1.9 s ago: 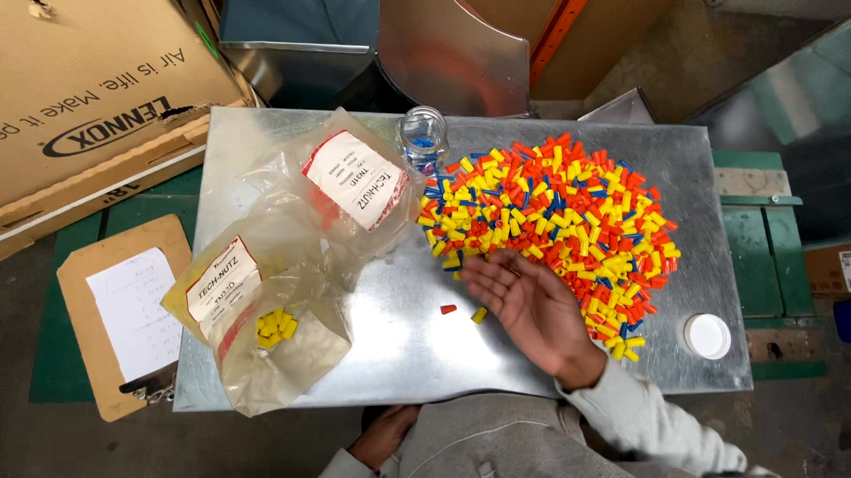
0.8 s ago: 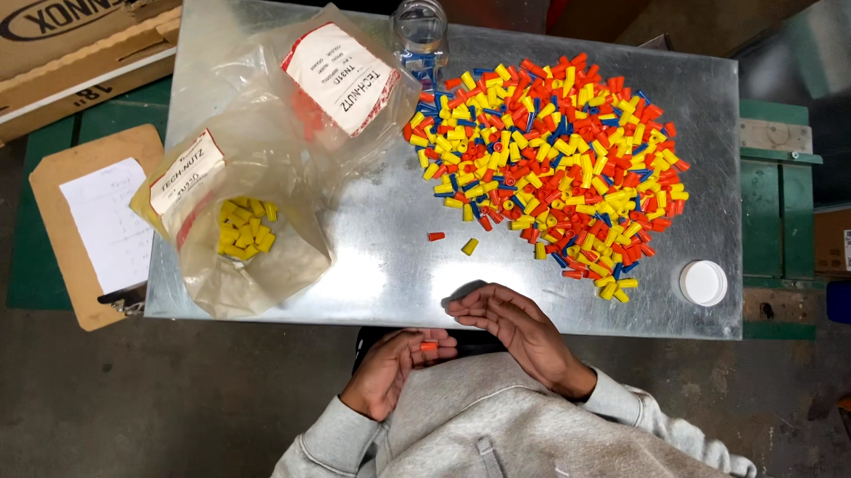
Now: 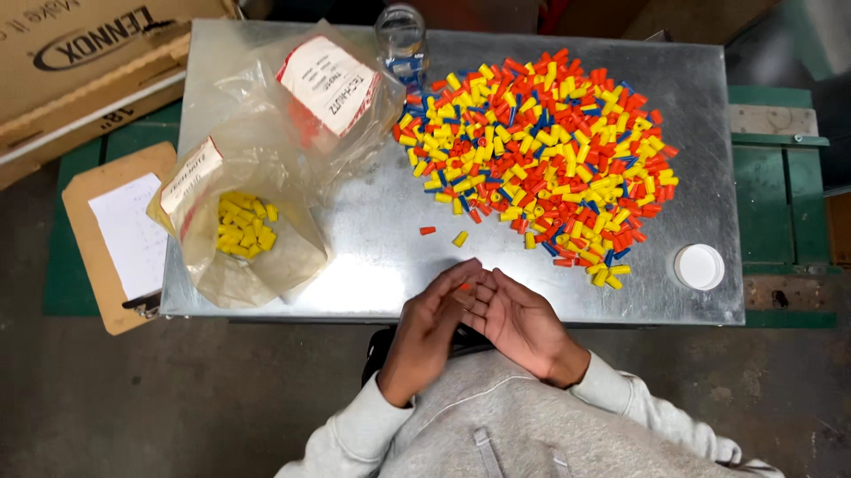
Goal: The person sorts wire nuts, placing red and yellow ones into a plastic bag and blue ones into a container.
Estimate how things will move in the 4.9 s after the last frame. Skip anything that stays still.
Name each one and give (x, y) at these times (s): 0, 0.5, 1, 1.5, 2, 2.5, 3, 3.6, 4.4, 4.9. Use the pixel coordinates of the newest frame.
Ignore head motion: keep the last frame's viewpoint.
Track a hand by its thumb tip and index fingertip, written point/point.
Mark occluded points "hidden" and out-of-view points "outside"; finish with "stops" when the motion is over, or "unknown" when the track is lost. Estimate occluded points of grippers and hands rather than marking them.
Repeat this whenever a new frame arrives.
red wire nut: (463, 285) (497, 276) (525, 269) (527, 266) (549, 273) hidden hidden hidden hidden hidden
red wire nut: (427, 230) hidden hidden hidden (548, 259) (501, 247) hidden hidden hidden hidden
left hand: (454, 286)/(479, 268) (431, 229)/(443, 215) (488, 225)/(496, 209) (487, 223)/(500, 211) (504, 241)/(511, 228) (503, 256)/(516, 221) (450, 306)/(471, 306) (483, 224)/(485, 207) (438, 202)/(444, 194) (480, 197)/(475, 178)
right hand: (494, 271)/(465, 273) (504, 258)/(489, 244) (550, 244)/(514, 236) (551, 247)/(518, 233) (577, 251)/(543, 235) (516, 220)/(502, 215) (454, 75)/(386, 98) (511, 239)/(486, 232) (518, 244)/(499, 241) (520, 225)/(489, 223)

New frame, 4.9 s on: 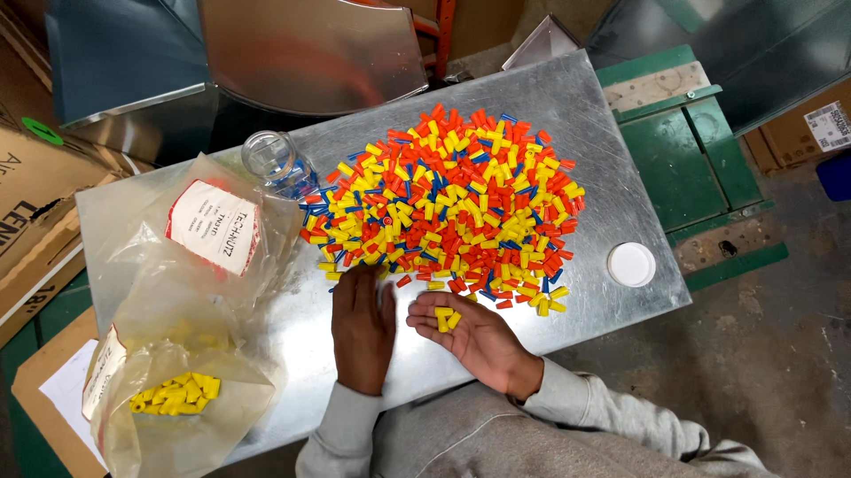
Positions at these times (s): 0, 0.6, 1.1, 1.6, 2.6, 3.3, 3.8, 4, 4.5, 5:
bunch of yellow wire nuts: (447, 319) (447, 318) (442, 306) (335, 386) hidden hidden hidden hidden hidden hidden
bunch of blue wire nuts: hidden hidden hidden hidden hidden hidden hidden (389, 320) (273, 132) hidden
left hand: (396, 286)/(385, 269) (391, 280)/(396, 252) (402, 277)/(413, 263) outside/(342, 448) (382, 292)/(365, 273) (354, 307)/(359, 277) (372, 326)/(367, 313) (377, 304)/(374, 276) (351, 268)/(342, 247) (347, 267)/(345, 254)
right hand: (443, 298)/(418, 300) (449, 296)/(419, 298) (447, 284)/(417, 285) (328, 361)/(311, 371) (485, 315)/(462, 313) (408, 336)/(391, 334) (392, 314)/(362, 324) (398, 294)/(374, 303) (275, 97)/(239, 116) (333, 144)/(306, 149)

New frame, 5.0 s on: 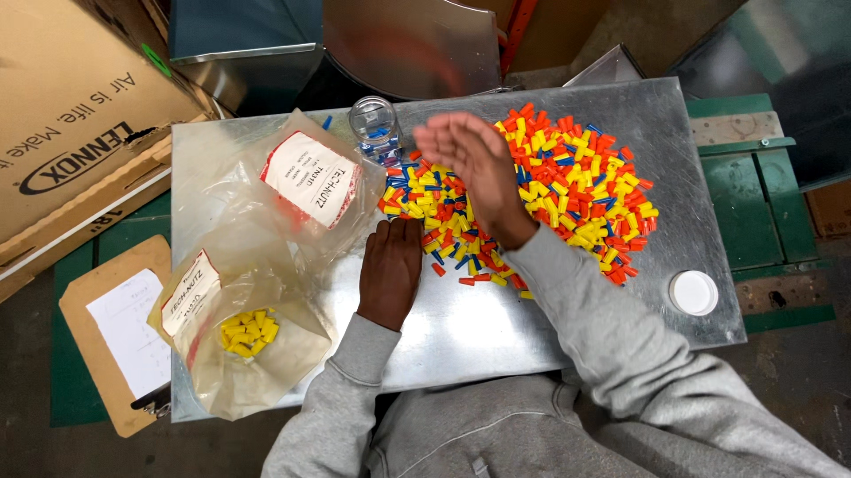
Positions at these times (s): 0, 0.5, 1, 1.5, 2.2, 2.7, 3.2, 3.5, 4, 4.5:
blue wire nut: (326, 122) (326, 122) (327, 121) (352, 58) hidden hidden hidden hidden hidden hidden
left hand: (416, 246)/(418, 233) (411, 246)/(414, 227) (417, 255)/(418, 249) (406, 226)/(405, 218) (426, 172)/(419, 157) (403, 265)/(408, 254) (408, 371)/(410, 370) (298, 382)/(296, 363) (462, 275)/(455, 262) (442, 282)/(435, 287)
right hand: (460, 120)/(428, 121) (394, 43)/(384, 48) (336, 131)/(323, 128) (360, 63)/(364, 58) (456, 139)/(443, 116) (458, 306)/(446, 306) (422, 336)/(402, 353) (390, 353)/(358, 370) (487, 320)/(476, 300) (468, 297)/(460, 288)

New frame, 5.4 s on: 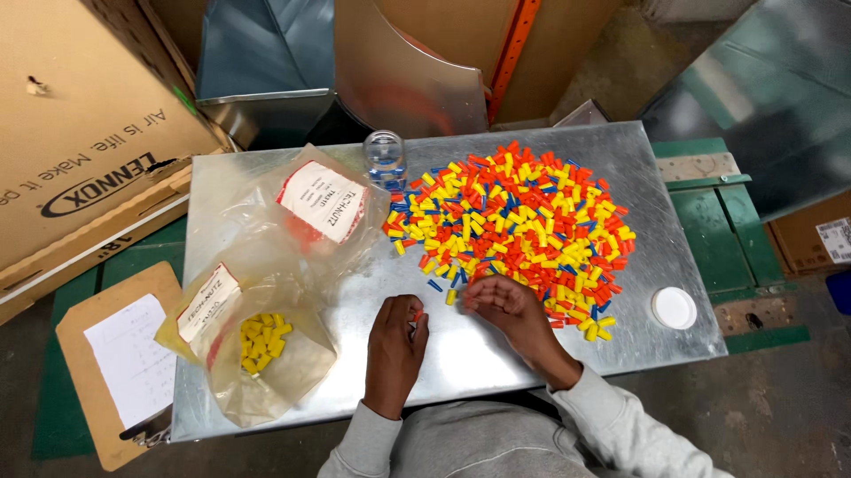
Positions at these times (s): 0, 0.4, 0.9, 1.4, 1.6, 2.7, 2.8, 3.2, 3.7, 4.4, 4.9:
bunch of red wire nuts: (471, 304) (390, 209) (406, 274) hidden hidden hidden hidden hidden hidden hidden hidden
bunch of yellow wire nuts: hidden hidden hidden hidden hidden (482, 312) (474, 303) (380, 377) hidden hidden hidden
bunch of yellow wire nuts: hidden hidden hidden hidden hidden hidden hidden hidden hidden (503, 316) (532, 310)
left hand: (420, 314)/(422, 311) (413, 320)/(414, 318) (410, 333)/(416, 331) (442, 313)/(437, 291) (456, 298)/(458, 279) (464, 278)/(467, 261) (476, 304)/(481, 284) (472, 445)/(484, 454) (423, 374)/(431, 368) (458, 271)/(463, 262) (487, 276)/(491, 254)
right hand: (467, 307)/(465, 289) (400, 213)/(383, 209) (413, 243)/(383, 255) (512, 279)/(492, 271) (528, 298)/(512, 297) (493, 299)/(467, 295) (493, 291)/(466, 290) (377, 348)/(348, 376) (425, 318)/(410, 315) (500, 320)/(492, 308) (548, 294)/(524, 293)

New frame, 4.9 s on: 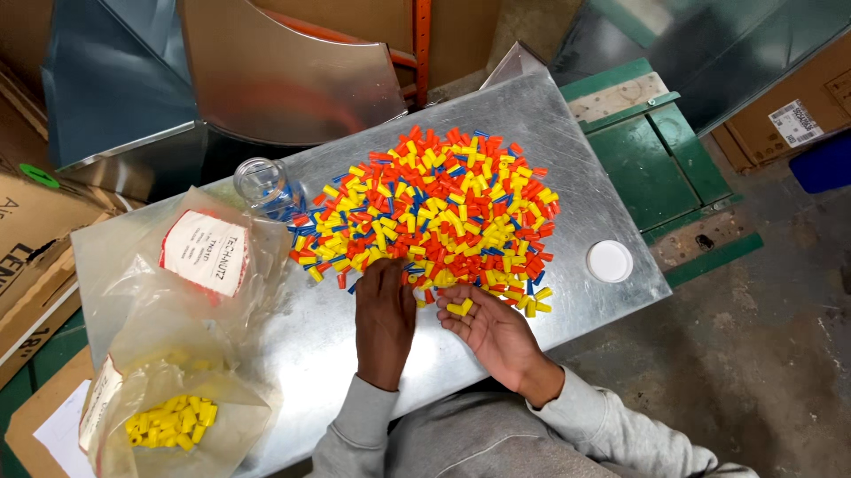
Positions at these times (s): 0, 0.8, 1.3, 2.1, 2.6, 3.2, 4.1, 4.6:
bunch of yellow wire nuts: (460, 307) (469, 302) (500, 287) (499, 285) (485, 281) (468, 265) (329, 425) hidden
left hand: (406, 284)/(405, 261) (437, 283)/(430, 263) (463, 229)/(463, 198) (459, 215)/(468, 206) (447, 188)/(454, 198) (446, 192)/(459, 180) outside/(372, 470) outside
right hand: (472, 287)/(450, 290) (481, 285)/(453, 288) (516, 265)/(485, 258) (514, 261)/(487, 260) (502, 253)/(475, 255) (485, 237)/(452, 235) (315, 395)/(303, 415) (238, 383)/(211, 393)

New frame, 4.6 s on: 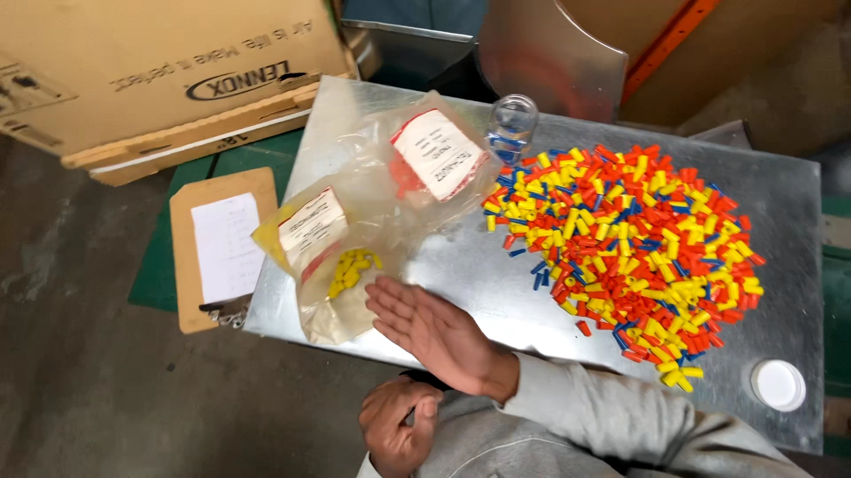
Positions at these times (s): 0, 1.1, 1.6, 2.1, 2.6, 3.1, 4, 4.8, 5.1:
bunch of yellow wire nuts: hidden hidden hidden hidden (566, 264) (479, 356) hidden hidden hidden
red wire nut: (584, 328) (584, 328) (584, 328) (584, 328) (584, 328) (584, 328) hidden (531, 345) (540, 338)
red wire nut: hidden hidden hidden hidden hidden hidden hidden (530, 281) (557, 335)
left hand: (427, 405)/(437, 407) (555, 249)/(571, 230) (560, 247)/(571, 239) (572, 261)/(587, 254) (575, 273)/(582, 263) (512, 423)/(494, 426) (490, 334)/(498, 329) (528, 285)/(540, 277) (543, 276)/(548, 260)
right hand: (422, 280)/(382, 272) (585, 329)/(569, 328) (582, 315)/(569, 312) (580, 314)/(569, 308) (581, 310)/(560, 301) (482, 325)/(458, 330) (544, 360)/(535, 335) (547, 335)/(525, 316) (564, 328)/(545, 312)

